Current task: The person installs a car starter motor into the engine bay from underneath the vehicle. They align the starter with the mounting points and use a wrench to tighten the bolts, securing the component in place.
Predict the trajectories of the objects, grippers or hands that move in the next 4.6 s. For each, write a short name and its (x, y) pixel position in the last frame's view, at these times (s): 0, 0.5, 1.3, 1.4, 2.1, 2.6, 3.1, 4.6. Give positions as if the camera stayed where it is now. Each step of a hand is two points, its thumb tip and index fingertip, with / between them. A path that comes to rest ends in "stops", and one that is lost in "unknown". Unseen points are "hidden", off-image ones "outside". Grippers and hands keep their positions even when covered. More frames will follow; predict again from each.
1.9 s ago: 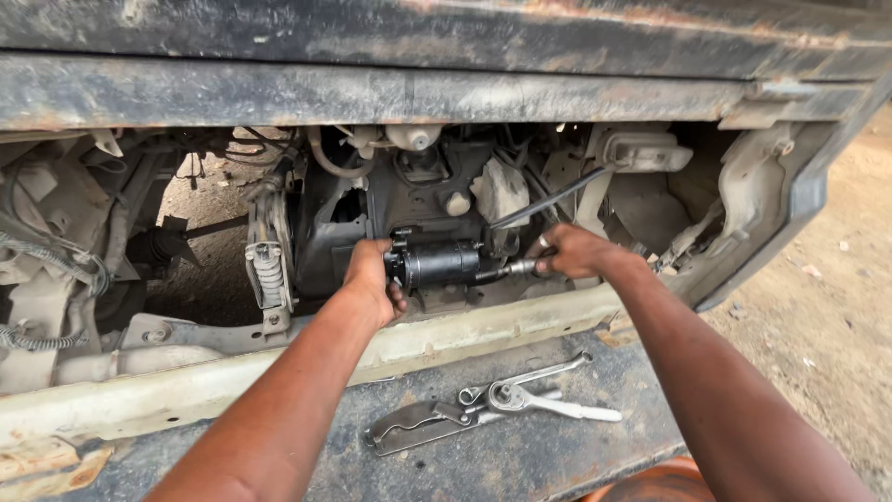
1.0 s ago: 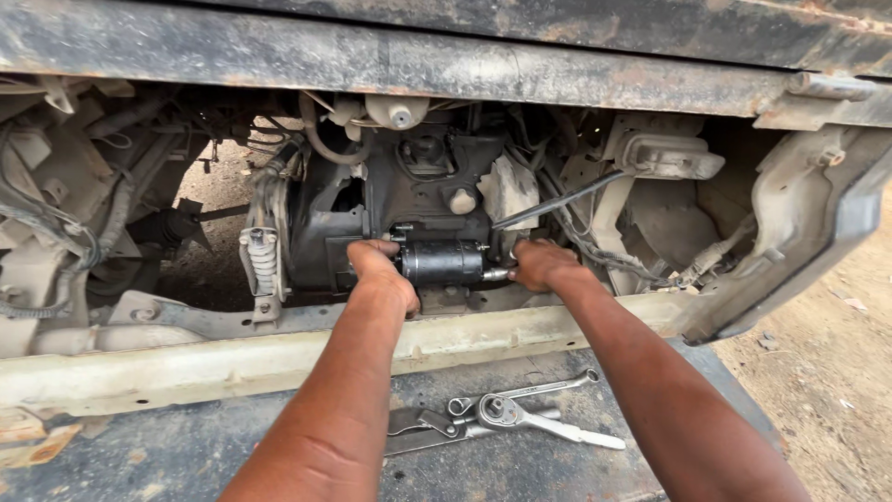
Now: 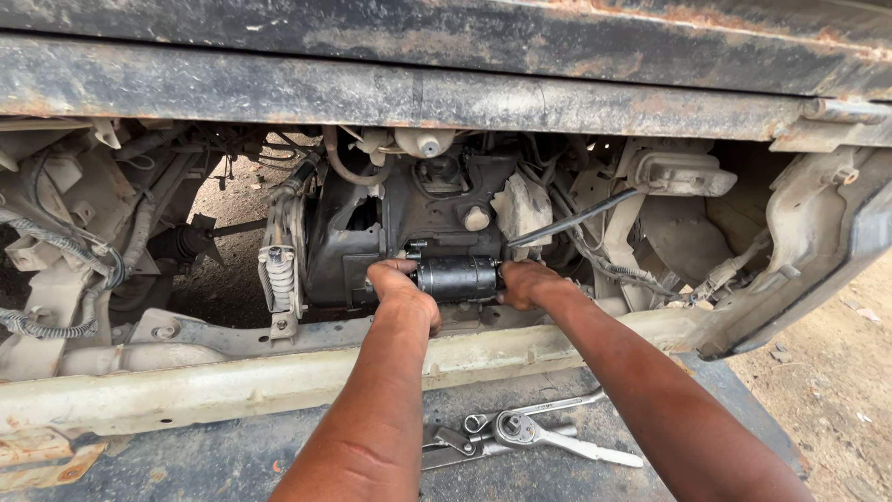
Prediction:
left hand: (408, 259)/(423, 284) (409, 259)/(420, 282) (401, 265)/(416, 271) (399, 264)/(414, 270) (393, 266)/(409, 270) (391, 268)/(407, 269) (390, 270)/(407, 271) (386, 272)/(405, 276)

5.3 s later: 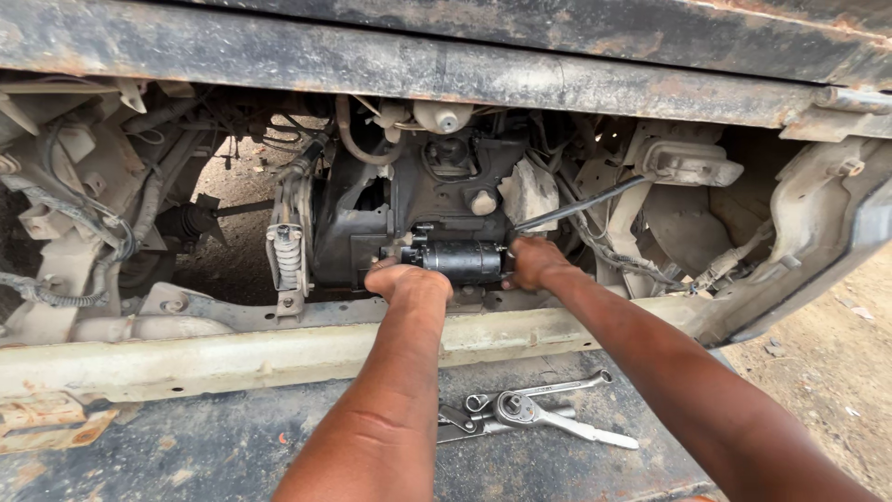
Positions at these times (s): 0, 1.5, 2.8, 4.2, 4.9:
left hand: (394, 256)/(411, 263) (403, 230)/(413, 236) (391, 296)/(375, 276) (394, 299)/(387, 287) (456, 243)/(465, 222)

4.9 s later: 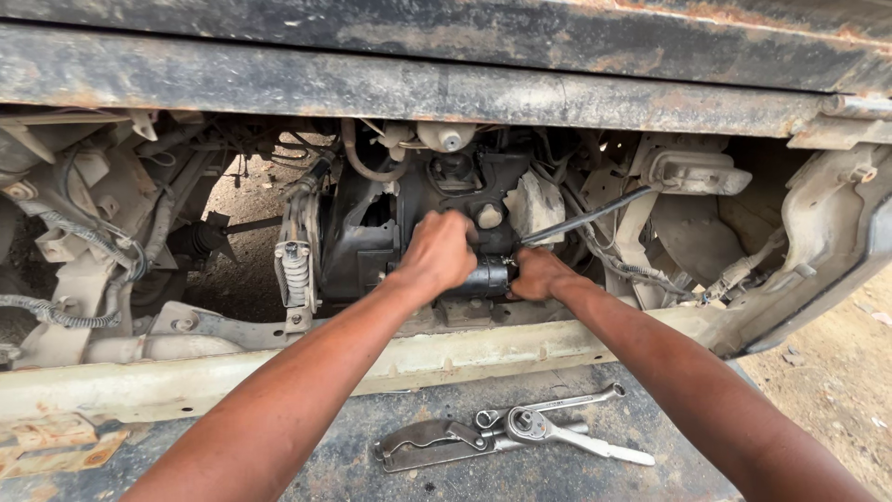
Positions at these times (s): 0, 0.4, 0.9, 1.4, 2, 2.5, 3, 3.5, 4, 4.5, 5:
left hand: (462, 259)/(470, 238) (467, 245)/(481, 220) (448, 247)/(454, 251) (442, 240)/(452, 245) (451, 248)/(456, 241) (436, 248)/(453, 239) (451, 254)/(459, 233) (450, 261)/(458, 230) (447, 256)/(453, 241) stops

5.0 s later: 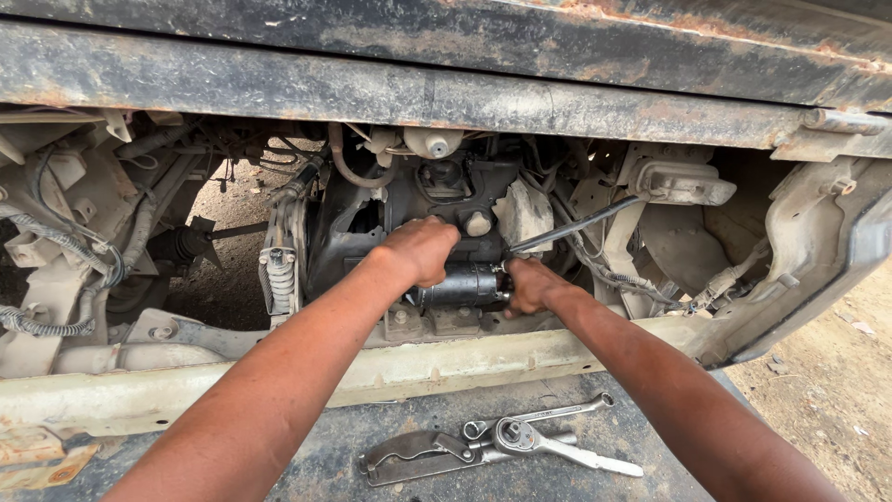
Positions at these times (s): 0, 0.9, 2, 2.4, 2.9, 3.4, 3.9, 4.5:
left hand: (429, 268)/(440, 253) (429, 265)/(439, 255) (432, 272)/(441, 259) (426, 277)/(445, 256) (419, 268)/(453, 238) (427, 262)/(451, 238) (430, 264)/(450, 242) (450, 273)/(449, 254)
right hand: (511, 315)/(511, 288) (503, 296)/(510, 280) (507, 307)/(514, 293) (512, 307)/(517, 286) (512, 308)/(516, 288) (509, 307)/(511, 291) (509, 304)/(513, 291) (531, 287)/(503, 288)

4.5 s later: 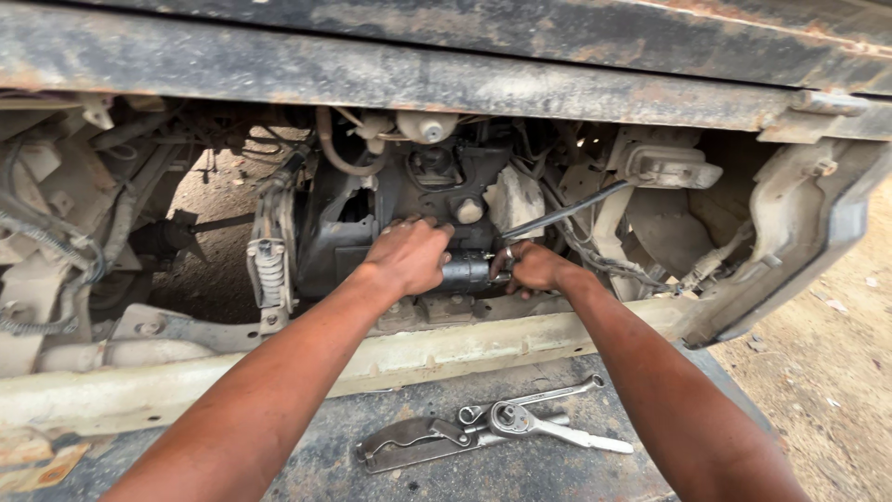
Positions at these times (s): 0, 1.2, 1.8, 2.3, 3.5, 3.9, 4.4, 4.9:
black cylindrical starter motor: (456, 272) (436, 271) stops
left hand: (441, 262)/(440, 243) (523, 285)/(523, 288) (519, 291)/(520, 287) (511, 297)/(515, 286) (507, 299)/(511, 292) (504, 298)/(510, 293) (509, 291)/(514, 291) (518, 289)/(519, 291)
right hand: (522, 274)/(494, 276) (546, 255)/(557, 240) (545, 259)/(556, 242) (541, 254)/(556, 239) stops

